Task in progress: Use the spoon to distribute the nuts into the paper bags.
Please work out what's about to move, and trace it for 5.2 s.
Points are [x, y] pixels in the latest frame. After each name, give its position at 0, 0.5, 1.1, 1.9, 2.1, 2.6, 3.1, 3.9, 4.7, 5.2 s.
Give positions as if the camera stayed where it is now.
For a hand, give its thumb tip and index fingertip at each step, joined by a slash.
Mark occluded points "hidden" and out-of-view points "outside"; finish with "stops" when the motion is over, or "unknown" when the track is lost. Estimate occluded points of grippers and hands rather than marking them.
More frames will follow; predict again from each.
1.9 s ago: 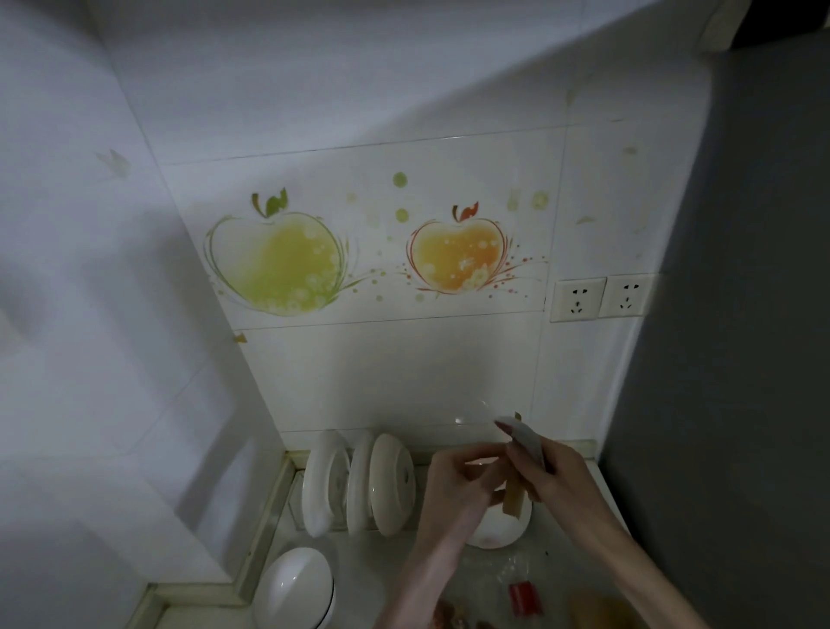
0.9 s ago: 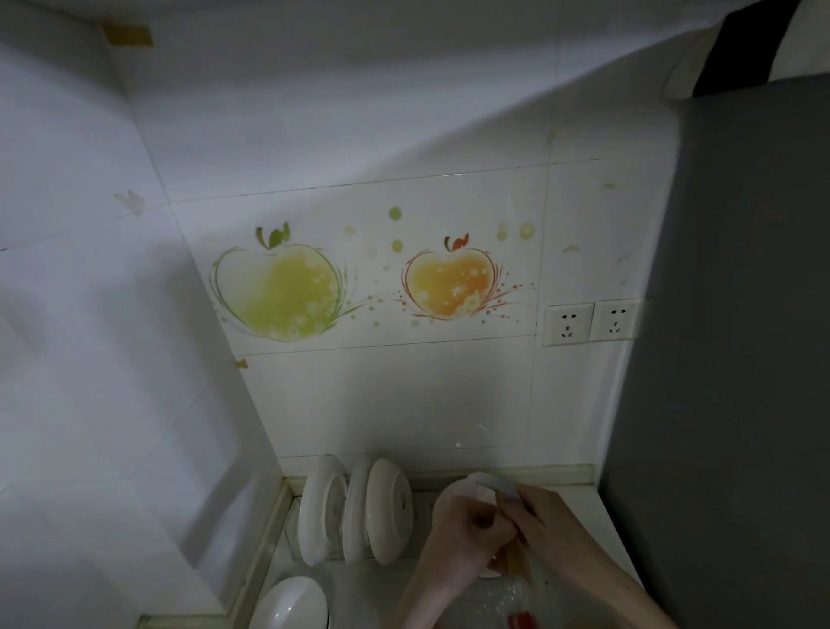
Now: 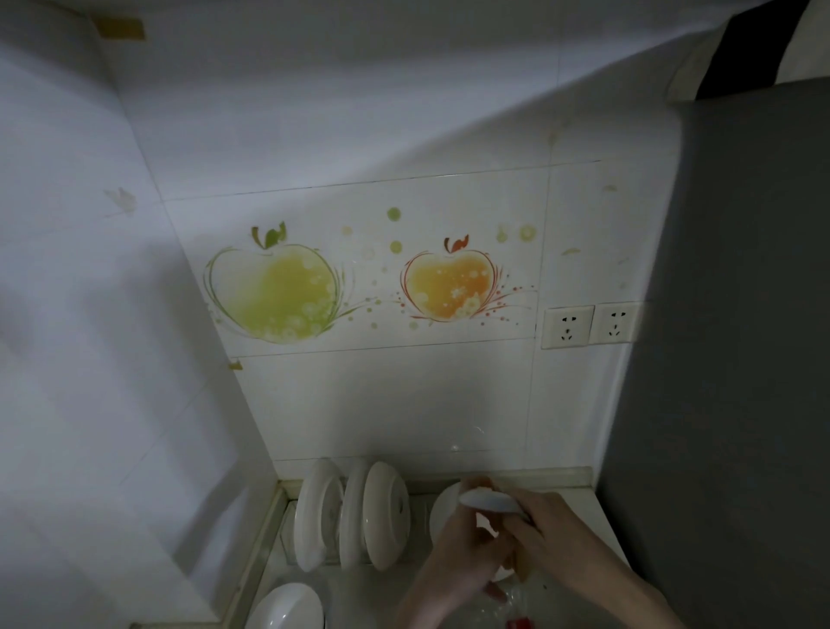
white spoon with red pattern: [494, 502] [502, 517] [482, 507] [517, 483] [525, 485] [560, 573] outside outside outside [465, 628]
brown paper bag with window: [517, 558] [486, 543] [466, 531] [507, 527] [507, 526] [452, 575] outside outside outside outside
clear plastic nut bag with red label and orange edge: [501, 617] [501, 617] [501, 617] [501, 617] [501, 617] [501, 617] [501, 617] [501, 617] [460, 619] [447, 611]
left hand: [513, 530]/[507, 499] [473, 526]/[493, 497] [459, 525]/[464, 482] [517, 532]/[505, 491] [524, 552]/[524, 505] [472, 593]/[461, 576] outside outside/[432, 628] outside/[426, 622] outside/[424, 619]
right hand: [501, 513]/[478, 509] [491, 525]/[503, 544] [467, 518]/[465, 519] [499, 502]/[508, 521] [510, 510]/[515, 519] [566, 582]/[568, 594] outside outside outside outside

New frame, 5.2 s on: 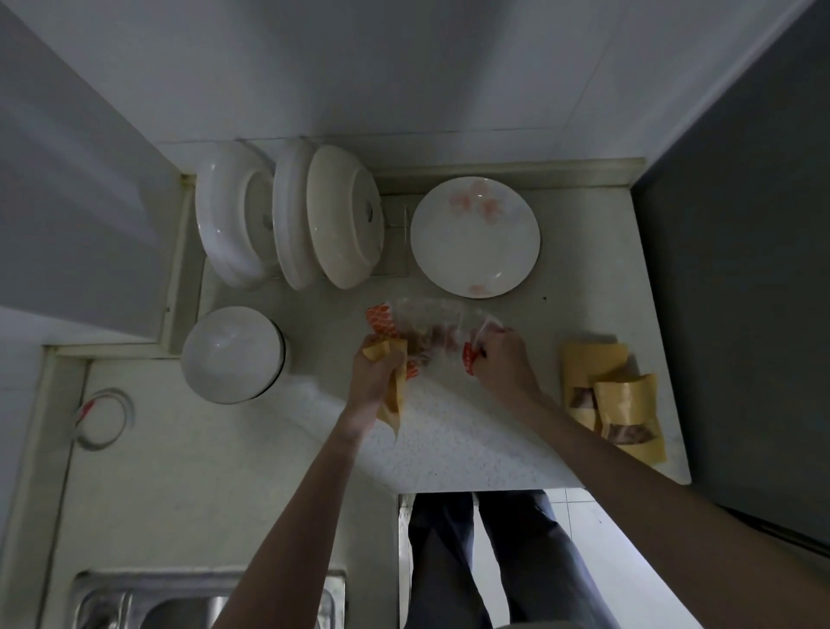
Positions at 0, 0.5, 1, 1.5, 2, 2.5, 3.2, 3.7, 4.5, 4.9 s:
white spoon with red pattern: [451, 344] [442, 327] [429, 348] [430, 347] [442, 339] [500, 337] [554, 329] [581, 303] [609, 286] [603, 278]
brown paper bag with window: [392, 385] [387, 382] [391, 381] [385, 376] [377, 371] [378, 369] [386, 377] [478, 327] [525, 308] [480, 320]
clear plastic nut bag with red label and orange edge: [434, 336] [421, 323] [431, 336] [437, 334] [430, 330] [437, 334] stops
mixed nuts: [428, 344] [420, 328] [415, 347] [413, 344] [425, 336] [487, 327] [551, 321] [591, 303] hidden hidden
left hand: [410, 353]/[405, 337] [403, 348]/[395, 326] [407, 356]/[399, 333] [394, 352]/[393, 333] [384, 342]/[383, 329] [388, 339]/[400, 334] [404, 341]/[380, 331] [505, 349]/[480, 302] [552, 346]/[524, 282] [523, 350]/[481, 292]
right hand: [468, 351]/[472, 364] [468, 330]/[463, 342] [445, 356]/[433, 352] [458, 325]/[447, 335] [464, 327]/[454, 328] [512, 332]/[504, 326] [568, 330]/[558, 324] [605, 300]/[587, 293] [665, 260]/[676, 301] [652, 250]/[625, 261]

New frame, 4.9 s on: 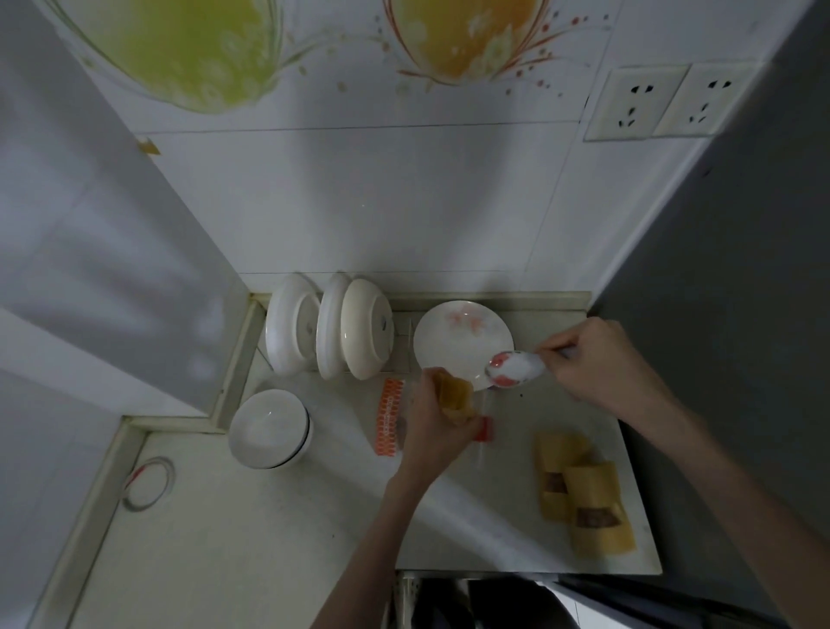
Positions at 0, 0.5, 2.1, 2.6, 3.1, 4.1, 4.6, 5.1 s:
white spoon with red pattern: [521, 367] [547, 406] [447, 447] [434, 451] [434, 437] [507, 438] [548, 423] [516, 390]
brown paper bag with window: [454, 398] [434, 423] [402, 481] [399, 480] [396, 478] [397, 475] [398, 449] [477, 408]
clear plastic nut bag with red label and orange edge: [428, 421] [428, 421] [442, 432] [448, 443] [451, 440] [440, 430] stops
mixed nuts: hidden hidden hidden hidden hidden [492, 431] [532, 417] [497, 395]
left hand: [484, 422]/[455, 379] [459, 430]/[438, 392] [424, 455]/[418, 442] [413, 455]/[410, 442] [409, 454]/[406, 441] [405, 441]/[406, 440] [420, 447]/[398, 421] [499, 433]/[475, 387]
right hand: [545, 351]/[534, 358] [569, 398]/[559, 397] [461, 446]/[468, 460] [449, 440]/[443, 444] [440, 434]/[440, 431] [519, 437]/[510, 433] [562, 423]/[553, 422] [532, 375]/[520, 380]

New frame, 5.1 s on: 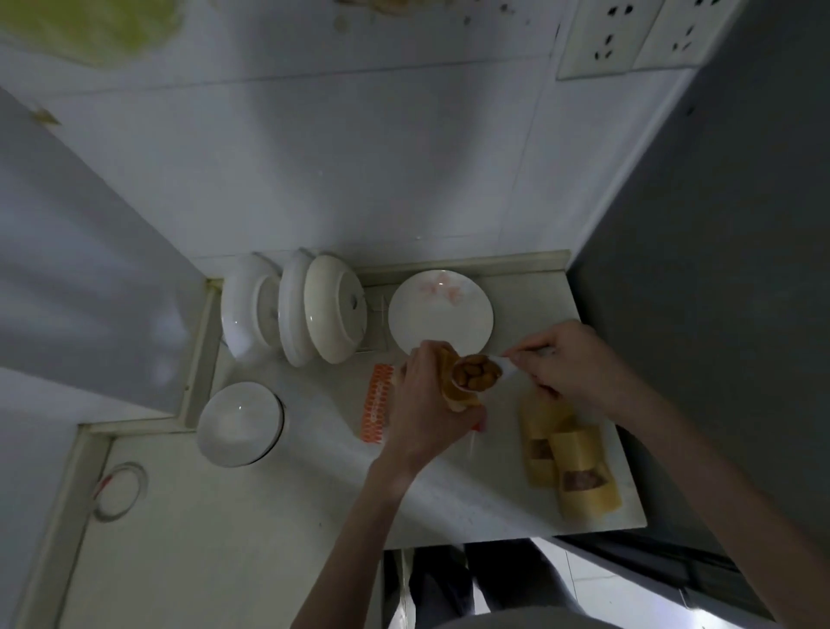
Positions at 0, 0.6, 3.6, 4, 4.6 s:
white spoon with red pattern: [494, 367] [479, 365] [450, 431] [515, 420] [496, 409]
brown paper bag with window: [455, 388] [444, 389] [395, 448] [385, 453] [444, 427]
clear plastic nut bag with red label and orange edge: [415, 409] [415, 409] [455, 425] [443, 421] [443, 421]
mixed nuts: [475, 374] hidden [433, 427] [496, 416] [475, 408]
left hand: [480, 412]/[452, 365] [464, 413]/[441, 365] [406, 426]/[408, 423] [396, 432]/[393, 425] [461, 451]/[447, 417]
right hand: [511, 350]/[498, 356] [510, 345]/[496, 351] [496, 414]/[487, 423] [532, 424]/[523, 422] [525, 404]/[505, 402]

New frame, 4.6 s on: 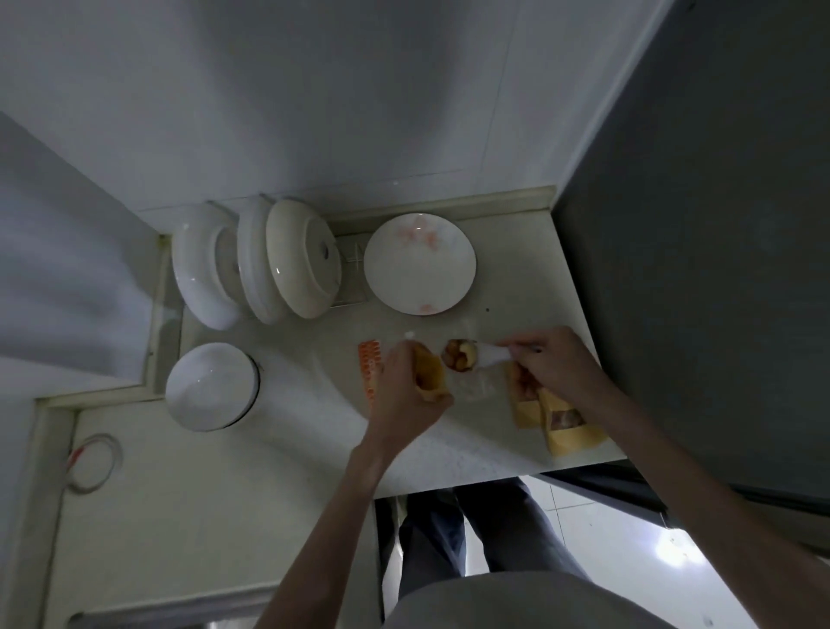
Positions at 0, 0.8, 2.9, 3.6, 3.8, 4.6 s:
white spoon with red pattern: [481, 354] [494, 333] hidden [491, 364] [503, 372] [544, 360]
brown paper bag with window: [428, 376] [392, 408] [400, 443] [369, 439] [386, 422] [395, 414]
clear plastic nut bag with red label and orange edge: [428, 374] [428, 374] hidden [449, 369] [457, 371] [434, 366]
left hand: [447, 399]/[430, 366] [414, 403]/[395, 374] [412, 428]/[415, 415] [381, 413]/[380, 406] [399, 394]/[397, 384] [396, 382]/[395, 384]
right hand: [511, 347]/[490, 347] [519, 327]/[507, 317] unknown

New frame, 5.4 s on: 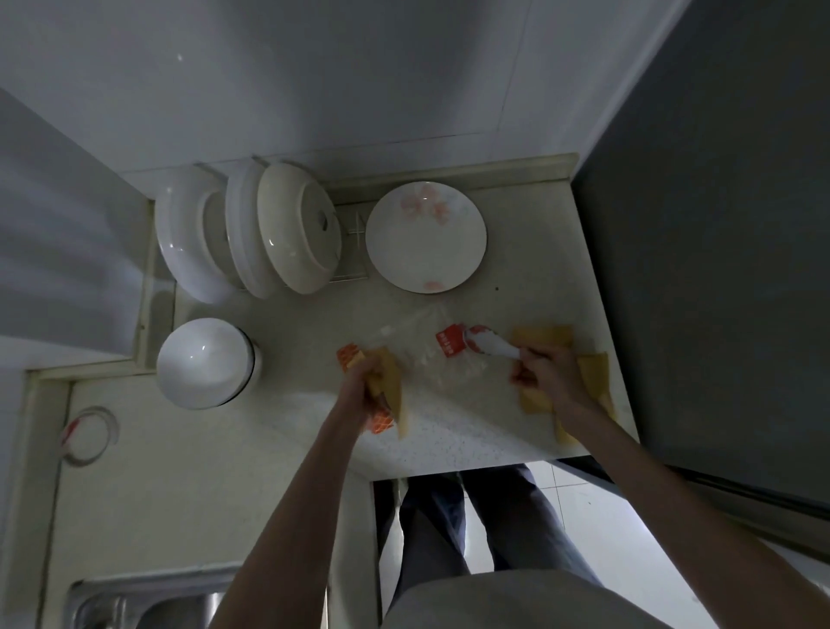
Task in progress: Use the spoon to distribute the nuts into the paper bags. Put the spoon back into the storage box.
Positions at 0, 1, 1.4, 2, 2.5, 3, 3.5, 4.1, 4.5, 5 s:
white spoon with red pattern: [493, 342] [495, 317] [523, 399] hidden hidden hidden [445, 435] [392, 494] outside outside
brown paper bag with window: [388, 389] [394, 395] [429, 406] [474, 411] [502, 395] [496, 390] [486, 410] [486, 410] hidden hidden
clear plastic nut bag with red label and orange edge: [415, 361] [375, 403] [375, 403] [375, 403] [375, 403] [375, 403] [375, 403] [375, 403] [375, 403] hidden
mixed nuts: hidden hidden hidden [473, 421] [501, 403] [495, 398] hidden hidden hidden hidden
left hand: [384, 367]/[390, 366] [416, 365]/[390, 349] [453, 362]/[415, 346] [467, 387]/[459, 372] [439, 404]/[440, 363] [365, 395]/[364, 369] [304, 509]/[312, 482] outside outside outside
right hand: [520, 352]/[508, 351] [530, 302]/[521, 317] [498, 339]/[490, 363] [496, 379]/[498, 387] [523, 371]/[518, 384] [514, 350]/[506, 369] [443, 380]/[438, 403] [432, 484]/[430, 502] [448, 601]/[458, 601] outside

